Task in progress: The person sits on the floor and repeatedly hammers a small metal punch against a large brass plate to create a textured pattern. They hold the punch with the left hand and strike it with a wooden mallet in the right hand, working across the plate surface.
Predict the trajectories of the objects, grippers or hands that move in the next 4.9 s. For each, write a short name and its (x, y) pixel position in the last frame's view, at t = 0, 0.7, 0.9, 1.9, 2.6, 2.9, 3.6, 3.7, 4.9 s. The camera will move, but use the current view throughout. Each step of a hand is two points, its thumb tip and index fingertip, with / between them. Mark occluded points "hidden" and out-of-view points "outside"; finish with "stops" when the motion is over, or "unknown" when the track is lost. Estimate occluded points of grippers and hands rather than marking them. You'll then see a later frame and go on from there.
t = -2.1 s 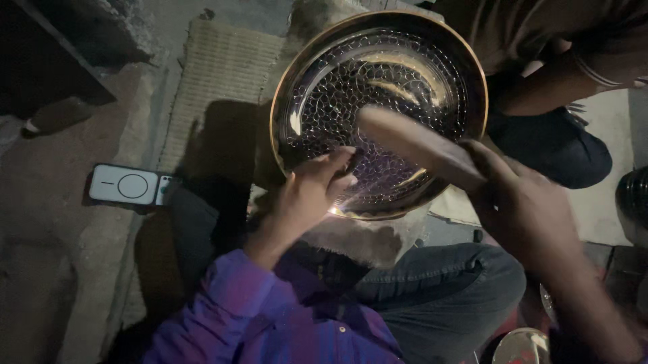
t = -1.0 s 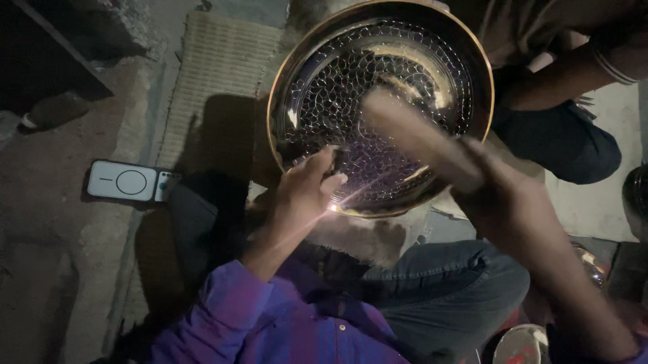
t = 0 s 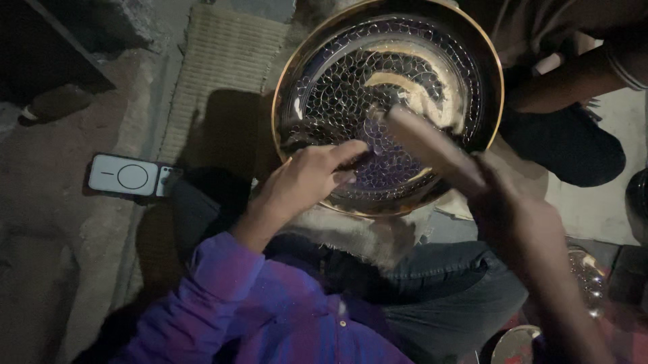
wooden mallet stick: (442, 157) (438, 147) (426, 156) (448, 159) (445, 157) (419, 157) (475, 152) (479, 141) (484, 228)
small metal punch: (359, 159) (349, 158) (334, 154) (344, 151) (362, 161) (340, 153) (204, 201) (205, 202) (406, 174)
left hand: (354, 172)/(368, 142) (347, 172)/(349, 144) (342, 169)/(333, 146) (349, 164)/(355, 135) (349, 173)/(369, 145) (345, 162)/(347, 140) (234, 205)/(212, 191) (241, 208)/(219, 193) (395, 193)/(417, 169)
right hand: (474, 201)/(480, 158) (456, 194)/(469, 143) (468, 190)/(463, 146) (464, 210)/(475, 162) (439, 207)/(467, 159) (455, 195)/(464, 145) (439, 198)/(483, 174) (438, 191)/(480, 158) (468, 285)/(504, 246)

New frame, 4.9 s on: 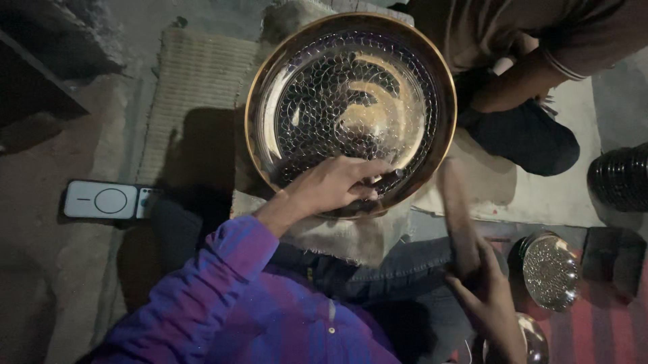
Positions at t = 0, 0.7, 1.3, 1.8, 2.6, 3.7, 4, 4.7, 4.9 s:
wooden mallet stick: (459, 222) (456, 209) (480, 248) (469, 264) (443, 274) (462, 268) (427, 260) (447, 244) (441, 218)
small metal punch: (380, 177) (389, 177) (403, 197) (402, 207) (395, 212) (385, 210) (382, 211) (370, 174) (363, 177)
left hand: (372, 195)/(390, 171) (380, 198)/(401, 173) (378, 208)/(411, 191) (374, 216)/(406, 201) (369, 218)/(401, 205) (357, 216)/(384, 204) (357, 217)/(384, 207) (375, 192)/(376, 159) (373, 193)/(372, 161)
right hand: (450, 279)/(478, 238) (466, 258)/(499, 217) (444, 282)/(486, 251) (426, 290)/(471, 263) (420, 311)/(454, 270) (419, 296)/(467, 276) (408, 305)/(440, 268) (438, 300)/(463, 255) (450, 275)/(471, 227)

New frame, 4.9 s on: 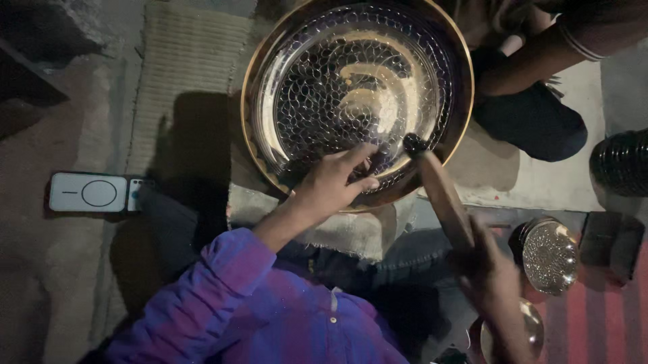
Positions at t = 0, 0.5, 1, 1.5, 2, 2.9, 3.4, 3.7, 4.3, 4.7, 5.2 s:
wooden mallet stick: (448, 206) (468, 144) (460, 202) (465, 254) (456, 217) (491, 178) (461, 247) (449, 234) (447, 189) (475, 209) (438, 241)
small metal punch: (368, 165) (370, 161) (393, 177) (406, 200) (391, 178) (375, 171) (398, 204) (386, 182) (383, 169) (379, 182) (384, 189)
left hand: (378, 182)/(377, 148) (379, 182)/(384, 147) (386, 195)/(412, 174) (378, 206)/(406, 196) (381, 195)/(403, 171) (375, 191)/(388, 166) (372, 207)/(399, 199) (377, 199)/(401, 178) (370, 192)/(385, 166) (374, 198)/(393, 173) (371, 206)/(399, 190)
right hand: (455, 264)/(478, 216) (494, 208)/(505, 156) (479, 250)/(493, 211) (450, 282)/(473, 255) (452, 273)/(481, 231) (474, 234)/(503, 182) (436, 278)/(469, 243) (439, 282)/(471, 244) (492, 219)/(474, 203) (459, 263)/(485, 213) (425, 290)/(456, 251)

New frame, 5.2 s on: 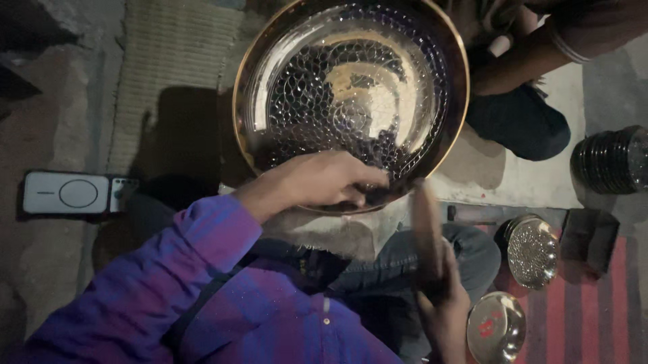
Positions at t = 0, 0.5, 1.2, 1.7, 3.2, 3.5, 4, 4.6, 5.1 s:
wooden mallet stick: (427, 238) (435, 210) (427, 221) (447, 238) (437, 233) (393, 238) (456, 241) (430, 200) (422, 247)
small metal punch: (376, 186) (376, 175) (371, 185) (369, 180) (357, 187) (359, 193) (357, 183) (340, 163) (353, 198)
left hand: (363, 203)/(390, 188) (356, 191)/(386, 173) (357, 199)/(385, 183) (357, 200)/(384, 178) (339, 199)/(364, 182) (337, 201)/(365, 186) (344, 197)/(369, 180) (335, 182)/(345, 156) (331, 208)/(360, 193)
right hand: (415, 286)/(445, 247) (431, 269)/(458, 227) (432, 276)/(462, 237) (415, 286)/(452, 246) (405, 277)/(442, 239) (388, 288)/(419, 246) (401, 270)/(441, 249) (425, 252)/(447, 205) (387, 283)/(427, 252)

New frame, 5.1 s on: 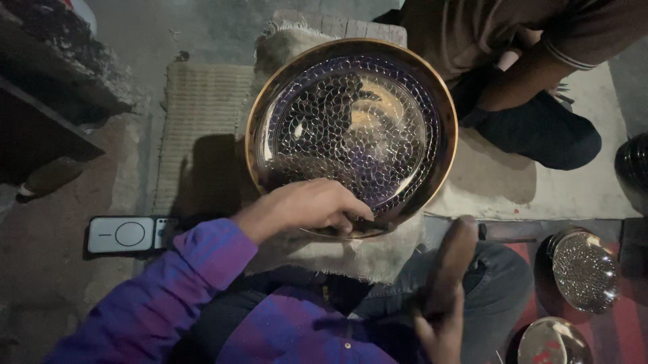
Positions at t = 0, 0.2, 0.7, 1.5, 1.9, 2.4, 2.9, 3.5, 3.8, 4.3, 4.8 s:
wooden mallet stick: (450, 268) (426, 273) (414, 242) (425, 246) (443, 254) (437, 163) (401, 176) (377, 151) (390, 170) (401, 173) (400, 149)
small metal punch: (367, 222) (373, 228) (365, 205) (350, 205) (348, 204) (285, 182) (306, 185) (306, 183) (317, 178) (331, 178) (318, 179)
left hand: (347, 233)/(373, 217) (345, 233)/(370, 221) (345, 218)/(369, 205) (341, 221)/(363, 201) (340, 216)/(362, 198) (307, 198)/(296, 174) (323, 194)/(304, 172) (323, 192)/(307, 169) (330, 191)/(315, 162) (333, 194)/(337, 165) (329, 194)/(323, 163)
right hand: (417, 308)/(456, 273) (411, 316)/(434, 274) (417, 298)/(440, 258) (423, 305)/(448, 258) (422, 296)/(453, 255) (428, 217)/(461, 178) (398, 231)/(418, 185) (431, 184)/(415, 142) (453, 190)/(430, 155) (434, 223)/(439, 182) (417, 194)/(422, 141)

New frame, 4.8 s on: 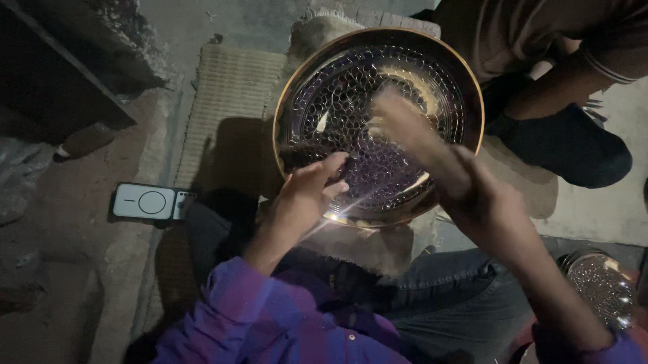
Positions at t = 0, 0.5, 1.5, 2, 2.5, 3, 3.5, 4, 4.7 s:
wooden mallet stick: (425, 147) (421, 158) (485, 133) (412, 156) (438, 106) (419, 182) (449, 161) (403, 157) (429, 146)
small metal punch: (340, 169) (324, 170) (352, 169) (337, 168) (325, 168) (350, 173) (351, 170) (318, 167) (339, 168)
left hand: (349, 185)/(346, 154) (338, 183)/(322, 158) (347, 184)/(355, 157) (344, 184)/(338, 155) (337, 181)/(323, 155) (344, 188)/(359, 163) (346, 185)/(360, 157) (329, 180)/(318, 162) (342, 182)/(347, 151)
right hand: (437, 193)/(449, 141) (468, 174)/(442, 137) (452, 193)/(484, 146) (451, 196)/(450, 151) (445, 174)/(457, 115) (454, 224)/(456, 185) (432, 218)/(457, 170) (448, 187)/(440, 148) (444, 193)/(456, 139)

